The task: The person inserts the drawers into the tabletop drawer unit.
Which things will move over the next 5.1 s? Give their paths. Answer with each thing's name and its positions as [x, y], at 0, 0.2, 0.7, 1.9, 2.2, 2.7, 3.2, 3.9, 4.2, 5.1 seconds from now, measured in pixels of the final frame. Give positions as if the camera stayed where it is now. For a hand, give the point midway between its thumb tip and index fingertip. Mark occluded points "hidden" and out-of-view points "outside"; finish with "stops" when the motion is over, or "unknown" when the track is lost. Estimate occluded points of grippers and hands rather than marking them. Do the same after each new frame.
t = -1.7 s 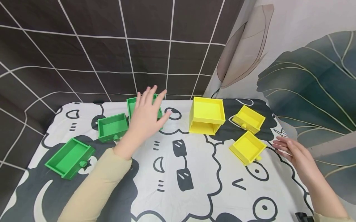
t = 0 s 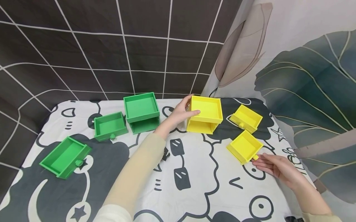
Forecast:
yellow drawer with knob: [245, 147] [245, 147] [245, 147] [237, 142] [232, 140] [218, 138] [208, 136] [207, 132] [207, 132] [206, 128]
right hand: [262, 156] [260, 157] [257, 158] [246, 153] [239, 152] [224, 151] [213, 148] [212, 144] [211, 143] [209, 133]

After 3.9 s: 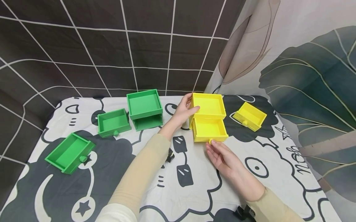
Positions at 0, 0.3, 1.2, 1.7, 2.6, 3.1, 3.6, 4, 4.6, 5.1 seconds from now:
yellow drawer with knob: [210, 130] [210, 129] [209, 125] [207, 123] stops
right hand: [215, 142] [214, 140] [212, 131] [210, 125] [211, 122] [213, 125] [219, 129] [228, 132] [240, 132] [247, 128]

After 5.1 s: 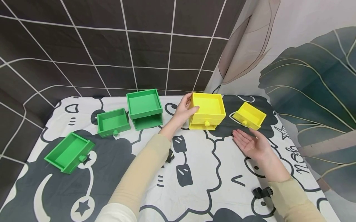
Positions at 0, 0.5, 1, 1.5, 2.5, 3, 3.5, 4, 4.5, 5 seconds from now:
yellow drawer with knob: [249, 116] [249, 116] [249, 116] [249, 116] [250, 116] [249, 116] [247, 119] [244, 124] [240, 130] [237, 135]
right hand: [246, 128] [249, 125] [250, 124] [250, 122] [251, 120] [250, 121] [249, 126] [246, 132] [243, 138] [241, 144]

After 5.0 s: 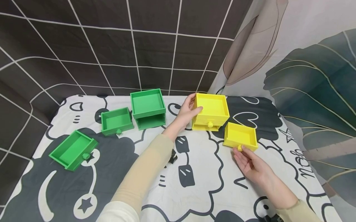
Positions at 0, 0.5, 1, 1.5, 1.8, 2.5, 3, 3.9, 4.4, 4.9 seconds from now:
yellow drawer with knob: [241, 136] [236, 141] [228, 144] [218, 143] [214, 141] [209, 138] [209, 136] [207, 135] [208, 135] [208, 131]
right hand: [244, 146] [241, 152] [232, 155] [223, 154] [218, 153] [212, 149] [212, 147] [209, 145] [209, 144] [211, 137]

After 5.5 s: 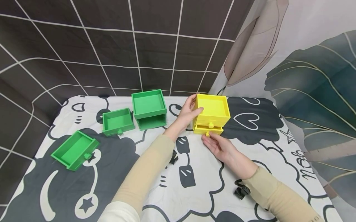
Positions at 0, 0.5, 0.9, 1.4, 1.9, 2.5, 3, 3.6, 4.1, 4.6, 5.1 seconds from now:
yellow drawer with knob: [209, 129] [209, 128] [209, 129] [217, 127] stops
left hand: [202, 101] [202, 101] [203, 101] [202, 101] [203, 101] [200, 108] [190, 123] [163, 132] [145, 135] [131, 137] [118, 137]
right hand: [211, 133] [211, 130] [211, 129] [211, 131] [212, 134] [217, 131] [211, 126] [195, 116] [184, 108] [175, 104] [170, 102]

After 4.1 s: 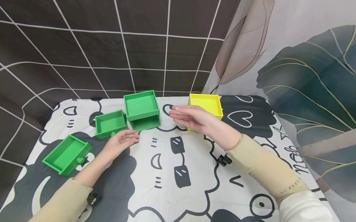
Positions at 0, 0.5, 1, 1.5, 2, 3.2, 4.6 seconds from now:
green drawer with knob: [111, 124] [111, 124] [111, 124] [111, 124] [111, 124] [110, 123] [109, 138]
left hand: [138, 136] [124, 139] [111, 139] [113, 136] [116, 133] [112, 132] [111, 152]
right hand: [176, 108] [167, 104] [162, 102] [157, 95] [154, 96] [157, 100] [158, 101]

